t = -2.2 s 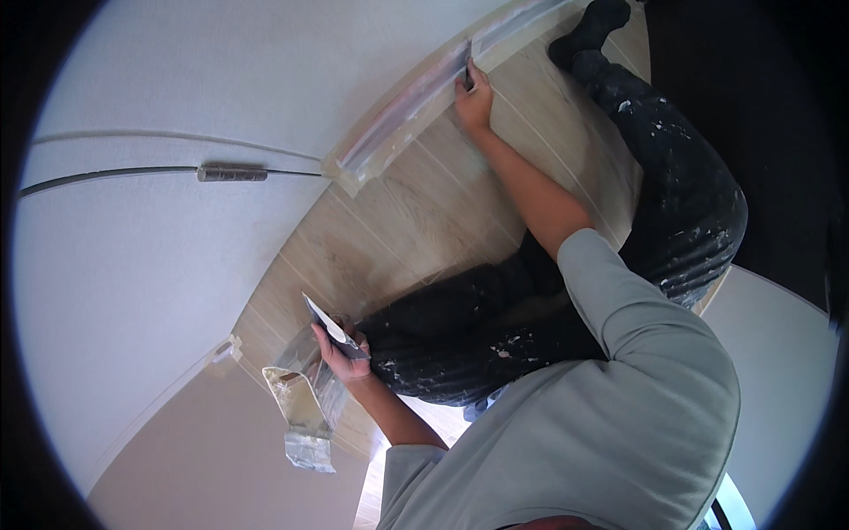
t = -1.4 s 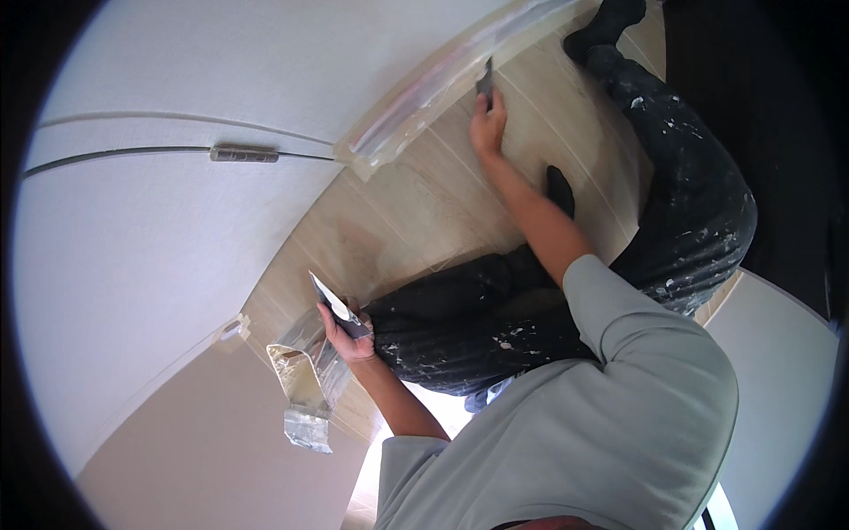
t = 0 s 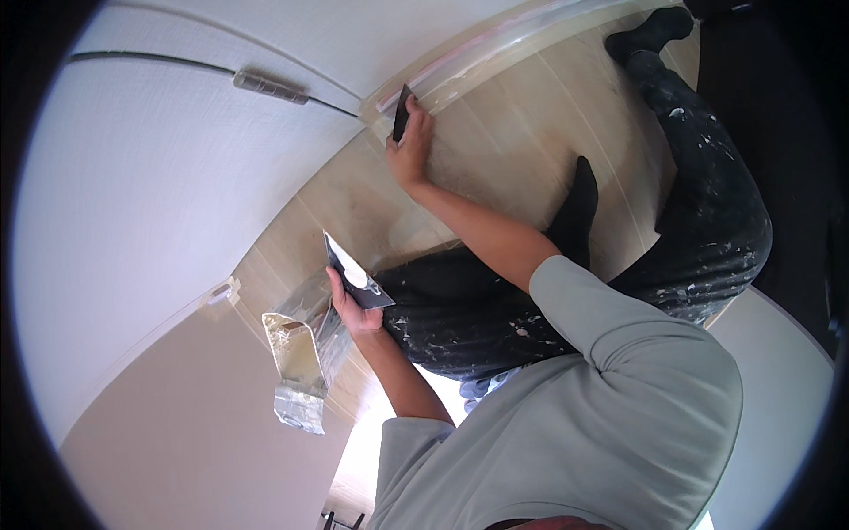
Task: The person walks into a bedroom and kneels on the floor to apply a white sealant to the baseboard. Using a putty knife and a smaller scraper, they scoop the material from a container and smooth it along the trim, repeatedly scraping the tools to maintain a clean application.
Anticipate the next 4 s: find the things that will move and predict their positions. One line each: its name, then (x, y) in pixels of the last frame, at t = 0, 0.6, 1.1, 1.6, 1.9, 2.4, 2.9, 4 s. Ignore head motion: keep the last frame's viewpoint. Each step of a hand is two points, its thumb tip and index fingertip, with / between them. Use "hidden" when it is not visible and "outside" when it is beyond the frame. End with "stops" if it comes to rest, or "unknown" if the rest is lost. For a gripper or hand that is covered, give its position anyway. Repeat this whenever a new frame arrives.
wide blue steel putty knife: (354, 276) (360, 253) (407, 264) (319, 298) (377, 355) (355, 270) (345, 319) (349, 324)
smaller gray scraper: (401, 113) (411, 164) (430, 241) (447, 253) (438, 299) (489, 69) (541, 33) (543, 29)
left hand: (325, 270)/(340, 258) (331, 257)/(345, 235) (354, 256)/(386, 222) (319, 357)/(305, 293) (402, 386)/(355, 335) (324, 277)/(341, 256) (324, 308)/(339, 303) (323, 307)/(339, 304)
right hand: (394, 137)/(411, 100) (419, 189)/(404, 161) (472, 244)/(436, 270) (487, 224)/(427, 220) (454, 277)/(417, 290) (496, 74)/(482, 66) (538, 47)/(547, 38) (538, 43)/(546, 29)

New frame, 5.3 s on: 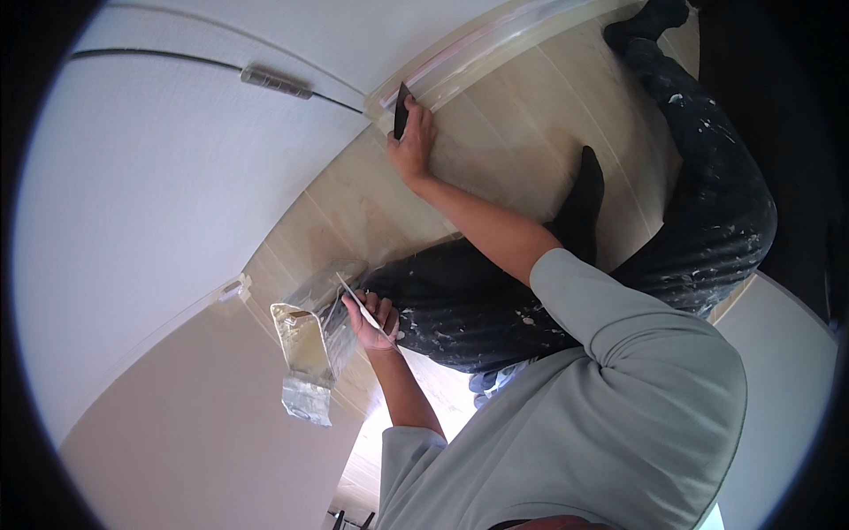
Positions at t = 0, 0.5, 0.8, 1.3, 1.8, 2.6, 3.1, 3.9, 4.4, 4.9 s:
wide blue steel putty knife: (361, 305) (368, 307) (391, 267) (389, 260) (357, 307) (360, 311) (361, 304) (428, 222) (438, 180) (547, 144)
smaller gray scraper: (401, 111) (396, 150) (406, 235) (467, 123) (539, 27) (450, 74) (391, 120) (486, 277) (595, 123) (588, 150)
left hand: (338, 300)/(357, 301) (341, 297)/(360, 293) (352, 261)/(376, 241) (354, 250)/(374, 240) (338, 302)/(352, 297) (337, 301)/(354, 300) (338, 299)/(356, 298) (400, 224)/(441, 208) (374, 210)/(404, 164) (534, 169)/(542, 153)
right hand: (392, 134)/(408, 100) (389, 166)/(391, 140) (428, 247)/(398, 233) (487, 129)/(460, 111) (534, 39)/(542, 26) (443, 93)/(458, 64) (389, 140)/(398, 111) (512, 280)/(483, 309) (606, 122)/(592, 88) (609, 139)/(588, 113)

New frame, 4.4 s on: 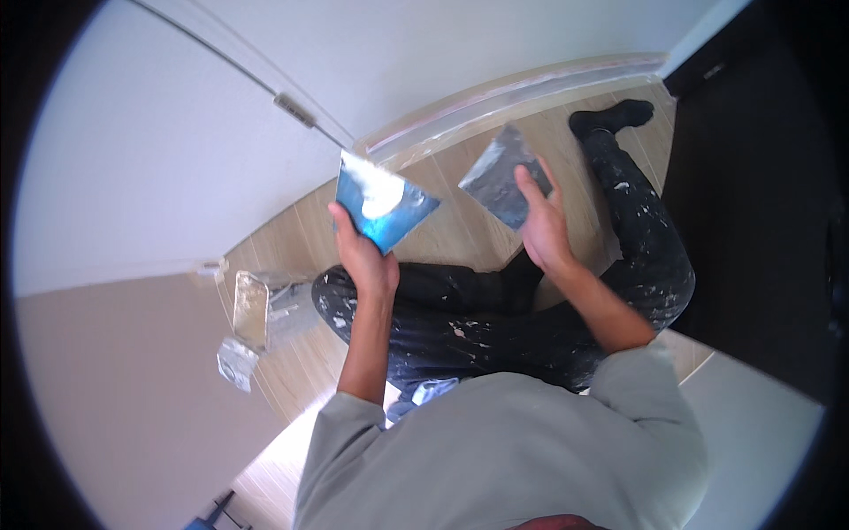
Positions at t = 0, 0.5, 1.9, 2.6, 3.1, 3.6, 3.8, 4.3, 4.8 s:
wide blue steel putty knife: (379, 201) (445, 179) (405, 232) (343, 266) (350, 278) stops
smaller gray scraper: (505, 178) (491, 195) (456, 186) (426, 170) (401, 155) (402, 152) (403, 152) (400, 153) (395, 150)
left hand: (330, 207)/(361, 186) (424, 188)/(449, 189) (380, 187)/(409, 193) (323, 245)/(340, 241) (325, 253)/(344, 257) stops
right hand: (512, 175)/(509, 152) (505, 185)/(500, 169) (501, 200)/(445, 214) (442, 185)/(410, 163) (420, 175)/(390, 150) (417, 168)/(390, 147) (419, 169)/(391, 147) (415, 171)/(390, 149) (414, 167)/(386, 144)

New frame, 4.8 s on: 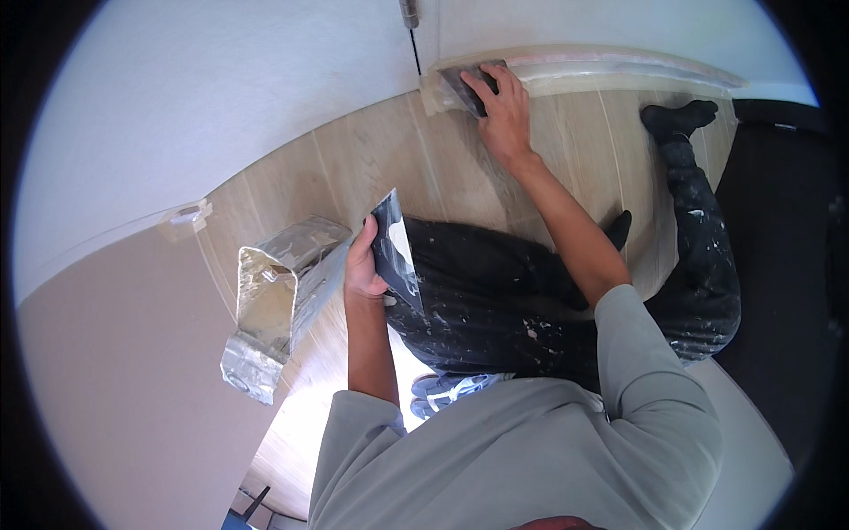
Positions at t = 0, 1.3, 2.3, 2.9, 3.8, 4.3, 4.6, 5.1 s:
wide blue steel putty knife: (394, 249) (394, 249) (388, 251) (387, 250) (543, 223) (579, 261) (553, 228) (407, 250)
smaller gray scraper: (475, 86) (476, 87) (491, 80) (505, 77) (605, 257) (664, 241) (635, 202) (530, 84)
left hand: (357, 212)/(387, 227) (356, 212)/(387, 229) (353, 212)/(384, 233) (350, 211)/(381, 232) (526, 179)/(557, 178) (612, 209)/(585, 198) (559, 179)/(544, 178) (380, 226)/(403, 224)
right hand: (492, 112)/(467, 75) (489, 117)/(471, 81) (505, 108)/(489, 75) (522, 101)/(504, 68) (615, 271)/(611, 275) (686, 261)/(663, 262) (665, 217)/(634, 212) (546, 104)/(529, 75)

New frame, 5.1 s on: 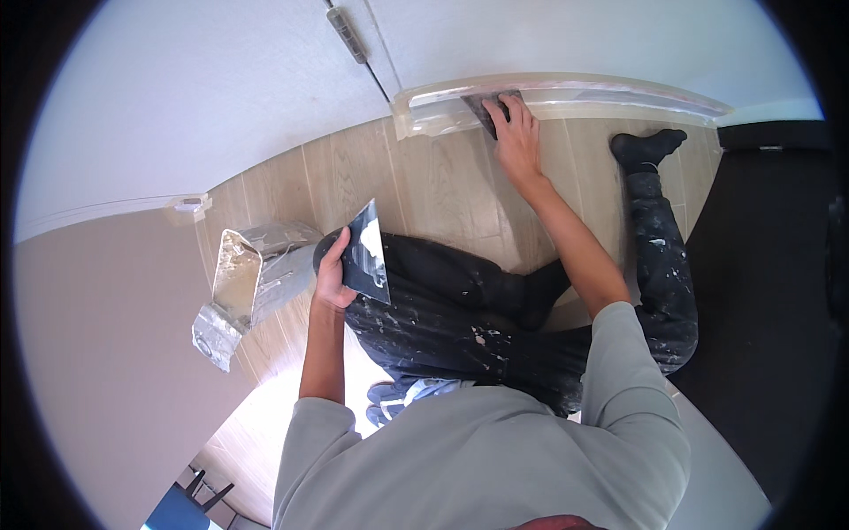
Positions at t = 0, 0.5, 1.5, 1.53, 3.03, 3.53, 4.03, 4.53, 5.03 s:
wide blue steel putty knife: (366, 253) (366, 260) (360, 260) (361, 260) (353, 257) (349, 259) (350, 255) (414, 230) (393, 226)
smaller gray scraper: (492, 111) (492, 104) (509, 101) (509, 102) (542, 97) (554, 97) (567, 96) (532, 157) (522, 177)
left hand: (345, 230)/(366, 231) (344, 234)/(365, 233) (340, 233)/(363, 231) (340, 233)/(362, 231) (333, 227)/(354, 233) (329, 228)/(350, 235) (329, 227)/(350, 234) (386, 203)/(413, 207) (362, 198)/(388, 196)
right hand: (508, 130)/(491, 102) (507, 124)/(488, 94) (526, 123)/(507, 93) (526, 124)/(507, 93) (554, 120)/(541, 91) (567, 121)/(554, 90) (578, 120)/(567, 89) (548, 188)/(534, 150) (551, 194)/(512, 175)

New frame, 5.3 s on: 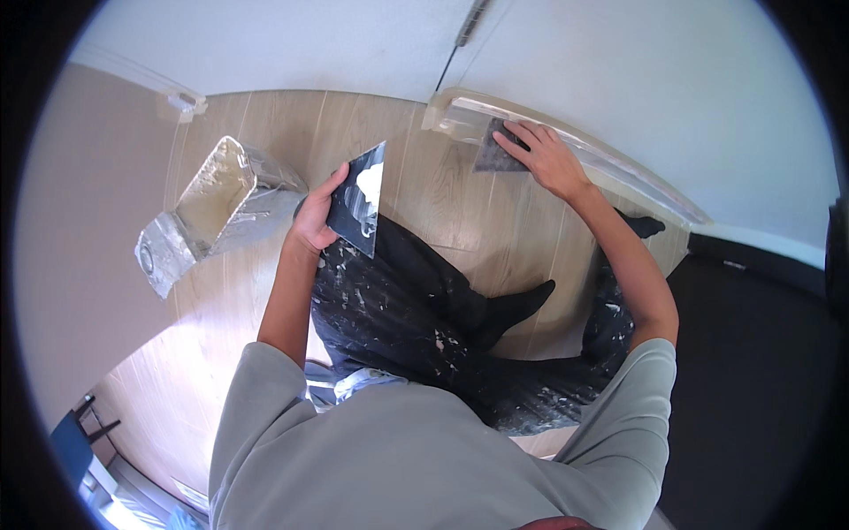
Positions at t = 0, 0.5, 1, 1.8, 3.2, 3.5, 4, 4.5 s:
wide blue steel putty knife: (358, 199) (365, 203) (365, 204) (360, 204) (500, 240) (525, 241) (517, 230) (344, 213)
smaller gray scraper: (504, 146) (476, 125) (476, 124) (540, 144) (592, 245) (599, 257) (590, 235) (595, 170)
left hand: (343, 165)/(363, 171) (347, 165)/(370, 172) (346, 166)/(369, 172) (343, 167)/(365, 174) (510, 195)/(513, 208) (565, 199)/(539, 198) (552, 195)/(530, 192) (330, 180)/(346, 186)
right hand: (536, 153)/(500, 131) (509, 127)/(476, 106) (510, 126)/(476, 109) (569, 150)/(537, 128) (599, 269)/(588, 247) (615, 285)/(591, 268) (602, 266)/(582, 245) (593, 190)/(594, 163)

